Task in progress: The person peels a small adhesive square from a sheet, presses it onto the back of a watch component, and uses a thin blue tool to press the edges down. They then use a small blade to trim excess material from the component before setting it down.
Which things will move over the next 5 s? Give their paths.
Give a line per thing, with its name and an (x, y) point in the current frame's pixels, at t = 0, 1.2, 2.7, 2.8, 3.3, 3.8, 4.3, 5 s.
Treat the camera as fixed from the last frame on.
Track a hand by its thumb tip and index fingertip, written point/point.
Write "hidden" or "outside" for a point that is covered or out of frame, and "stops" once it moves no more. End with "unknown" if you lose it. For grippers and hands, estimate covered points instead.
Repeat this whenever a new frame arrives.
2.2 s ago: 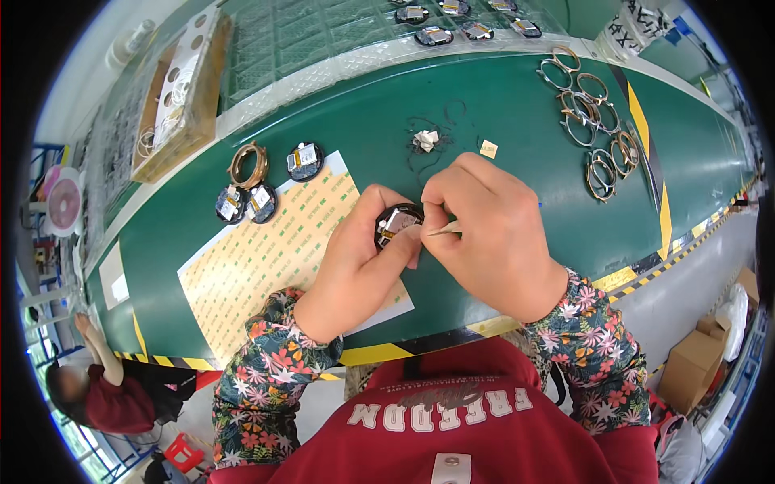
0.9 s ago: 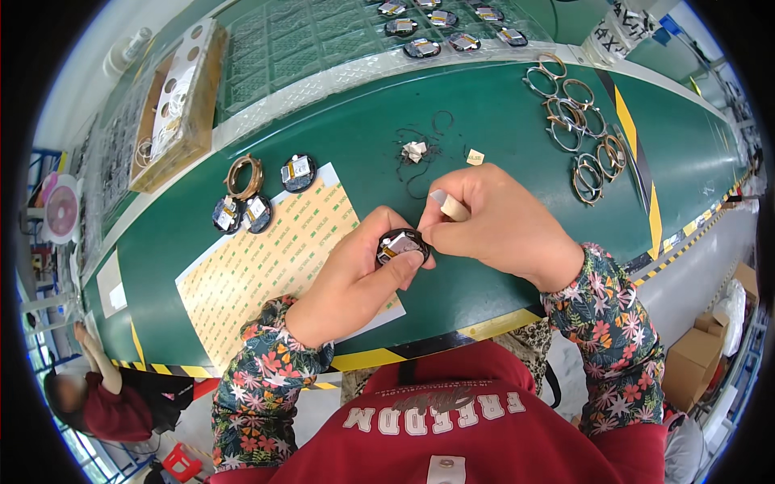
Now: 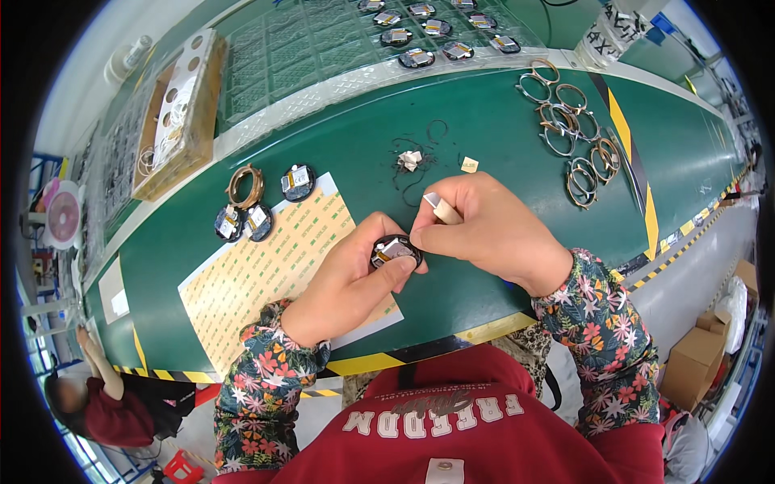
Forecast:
small blade with tape-wrapped handle: (442, 208) (443, 214) (443, 224) (440, 234) (429, 252) (433, 253) (452, 240) (480, 205)
right hand: (422, 240)/(427, 245) (422, 248)/(427, 250) (433, 246)/(437, 244) (433, 242)/(437, 234) (435, 250)/(439, 240) (436, 247)/(440, 240) (446, 240)/(447, 230) (459, 219)/(460, 217)

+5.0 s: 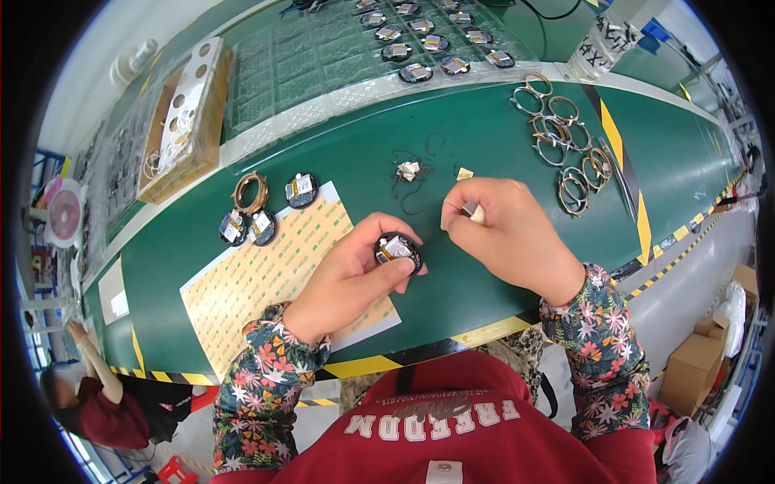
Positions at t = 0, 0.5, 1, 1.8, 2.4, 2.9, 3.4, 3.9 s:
round black watch component: (397, 252) (401, 267) (401, 253) stops
small blade with tape-wrapped handle: (475, 213) (472, 222) (438, 249) hidden hidden hidden hidden hidden
left hand: (416, 263)/(420, 238) (413, 277)/(425, 246) (400, 276)/(415, 236) (405, 279)/(416, 239) (399, 282)/(414, 238) (398, 283)/(414, 240) (405, 281)/(416, 241) (398, 285)/(413, 239)
right hand: (455, 226)/(456, 225) (459, 238)/(461, 222) (460, 250)/(457, 248) (448, 258)/(445, 249) (453, 265)/(443, 251) stops

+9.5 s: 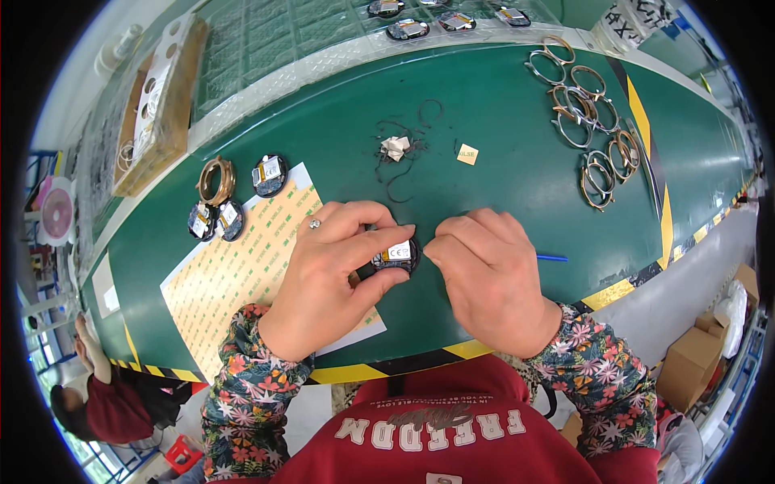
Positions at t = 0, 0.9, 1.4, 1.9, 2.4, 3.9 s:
round black watch component: (394, 254) (391, 251) (395, 253) (386, 247) (391, 238) (381, 248)
small blade with tape-wrapped handle: hidden (438, 246) (440, 248) (418, 254) (431, 263) (421, 268)
left hand: (400, 279)/(413, 236) (405, 273)/(410, 228) (407, 274)/(417, 228) (401, 268)/(407, 221) (397, 263)/(399, 209) (402, 261)/(406, 220)
right hand: (454, 265)/(441, 253) (445, 253)/(439, 237) (444, 247)/(442, 244) (438, 248)/(437, 251) (439, 239)/(437, 239) (429, 246)/(430, 249)

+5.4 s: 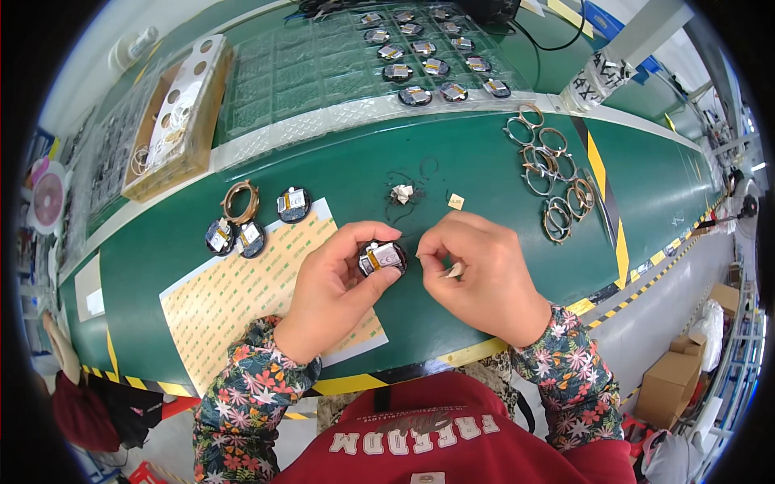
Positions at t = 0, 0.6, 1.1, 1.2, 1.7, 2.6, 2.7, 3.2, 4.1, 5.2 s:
round black watch component: (381, 259) (379, 258) (385, 273) (386, 274) (380, 267) (375, 272) stops
small blade with tape-wrapped handle: (453, 270) (448, 251) (444, 258) (444, 258) (443, 259) hidden hidden hidden hidden hidden
left hand: (397, 281)/(399, 233) (395, 280)/(394, 231) (397, 292)/(405, 249) (397, 292)/(405, 249) (396, 285)/(402, 242) (382, 297)/(393, 258) (382, 297)/(393, 258) (380, 298)/(391, 252) stops
right hand: (437, 260)/(435, 257) (429, 254)/(431, 244) (418, 269)/(418, 262) (418, 272)/(420, 265) (417, 282)/(421, 269) (426, 275)/(425, 268) (425, 275)/(425, 268) (424, 280)/(424, 276) (424, 279)/(424, 272) (425, 286)/(423, 280)

